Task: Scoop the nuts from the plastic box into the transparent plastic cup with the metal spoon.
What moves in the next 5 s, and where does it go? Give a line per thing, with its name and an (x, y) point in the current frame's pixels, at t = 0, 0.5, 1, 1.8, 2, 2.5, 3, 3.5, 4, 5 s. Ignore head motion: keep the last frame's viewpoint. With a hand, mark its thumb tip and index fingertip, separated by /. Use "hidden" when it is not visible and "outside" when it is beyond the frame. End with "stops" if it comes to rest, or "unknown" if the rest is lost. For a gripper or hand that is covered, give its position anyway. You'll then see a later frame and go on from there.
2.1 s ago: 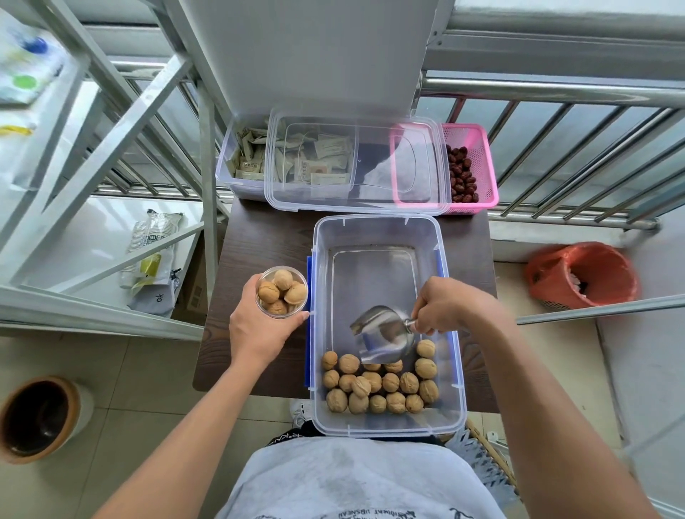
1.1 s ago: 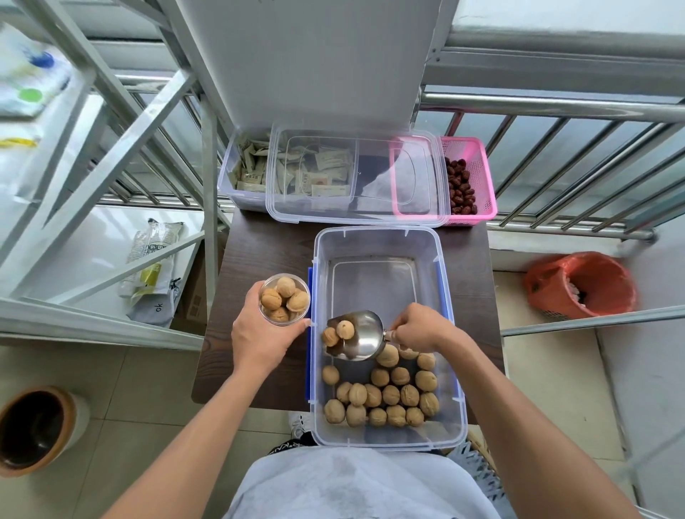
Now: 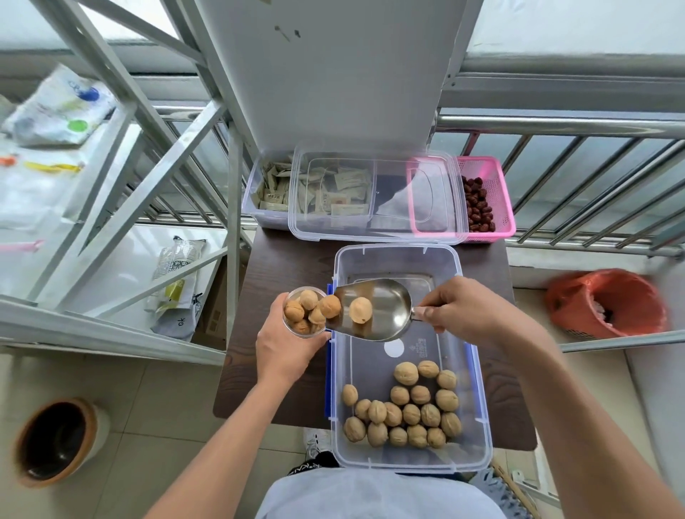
metal scoop: (381, 309) (367, 313) (374, 310) (349, 292) (388, 318) (379, 376) (384, 349) (385, 319) (401, 308) (423, 349)
pair of walnuts: (346, 308) (315, 318) hidden hidden hidden hidden hidden hidden hidden hidden
walnut: (350, 395) (350, 395) (350, 395) (350, 395) (350, 395) (346, 371) (346, 345) (325, 312) (323, 319) (322, 320)
left hand: (332, 335)/(300, 298) (334, 338)/(301, 304) (333, 340)/(298, 302) (332, 340)/(298, 305) (331, 344)/(298, 305) stops
right hand: (412, 308)/(422, 326) (395, 305)/(417, 318) (407, 303)/(439, 326) (386, 299)/(402, 328) (418, 320)/(437, 340) (408, 372)/(423, 387) (418, 349)/(426, 367) (422, 316)/(450, 341) (437, 305)/(460, 327) (442, 366)/(441, 369)

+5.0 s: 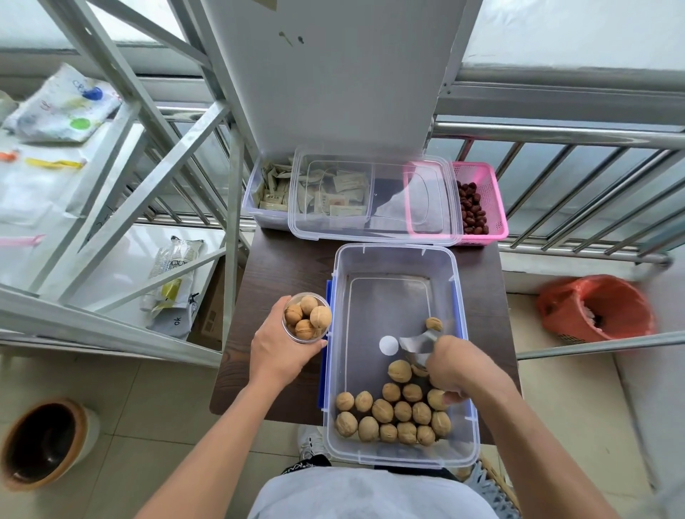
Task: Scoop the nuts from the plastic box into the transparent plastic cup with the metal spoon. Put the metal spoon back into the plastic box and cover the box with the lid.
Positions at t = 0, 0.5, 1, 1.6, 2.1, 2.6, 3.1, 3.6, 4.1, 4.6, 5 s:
metal scoop: (418, 345) (422, 326) (425, 310) (418, 291) (374, 301) (361, 313) (397, 298) (388, 310) (368, 313) stops
walnut: (433, 324) (430, 302) (427, 281) (408, 264) (332, 282) (311, 296) (303, 296) (296, 300) (289, 304) stops
left hand: (328, 344)/(298, 301) (326, 341)/(300, 298) (328, 335)/(300, 292) (329, 335)/(301, 293) (327, 331)/(294, 280) (329, 326)/(302, 282) (326, 332)/(294, 285) (323, 335)/(288, 289) (321, 340)/(279, 289) (352, 372)/(301, 304) (339, 370)/(304, 303)

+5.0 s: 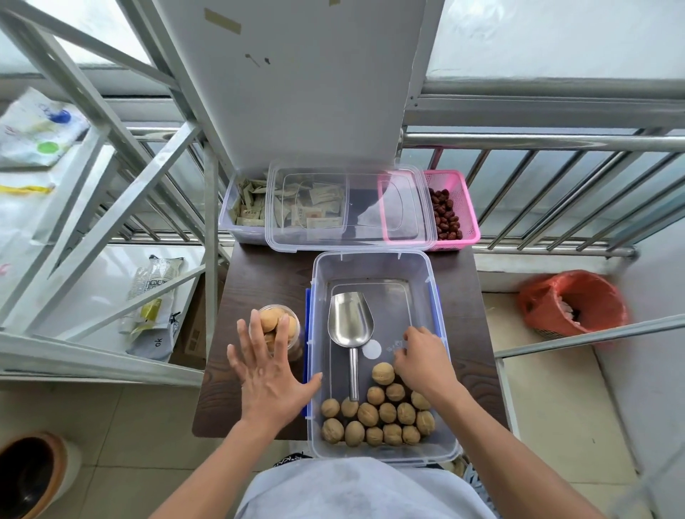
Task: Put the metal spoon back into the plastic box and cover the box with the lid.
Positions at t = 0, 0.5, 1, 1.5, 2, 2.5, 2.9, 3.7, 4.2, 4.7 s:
clear plastic box lid: (351, 209) (351, 209) (345, 201) (341, 184) (342, 132) (388, 287) (383, 349) (378, 352) stops
left hand: (322, 383)/(283, 318) (319, 345)/(304, 313) (308, 232)/(307, 233) (306, 210)/(306, 203) (304, 203)/(263, 165) (320, 281)/(320, 272) (329, 354)/(302, 322) (321, 358)/(302, 330) (329, 356)/(308, 355) (327, 353)/(298, 334)
right hand: (402, 347)/(406, 350) (391, 337)/(394, 329) (366, 301)/(369, 299) (365, 264)/(376, 232) (376, 234)/(384, 229) (435, 275)/(441, 259) (427, 320)/(433, 315) (423, 332)/(440, 318) (422, 330)/(436, 341) (424, 330)/(431, 340)

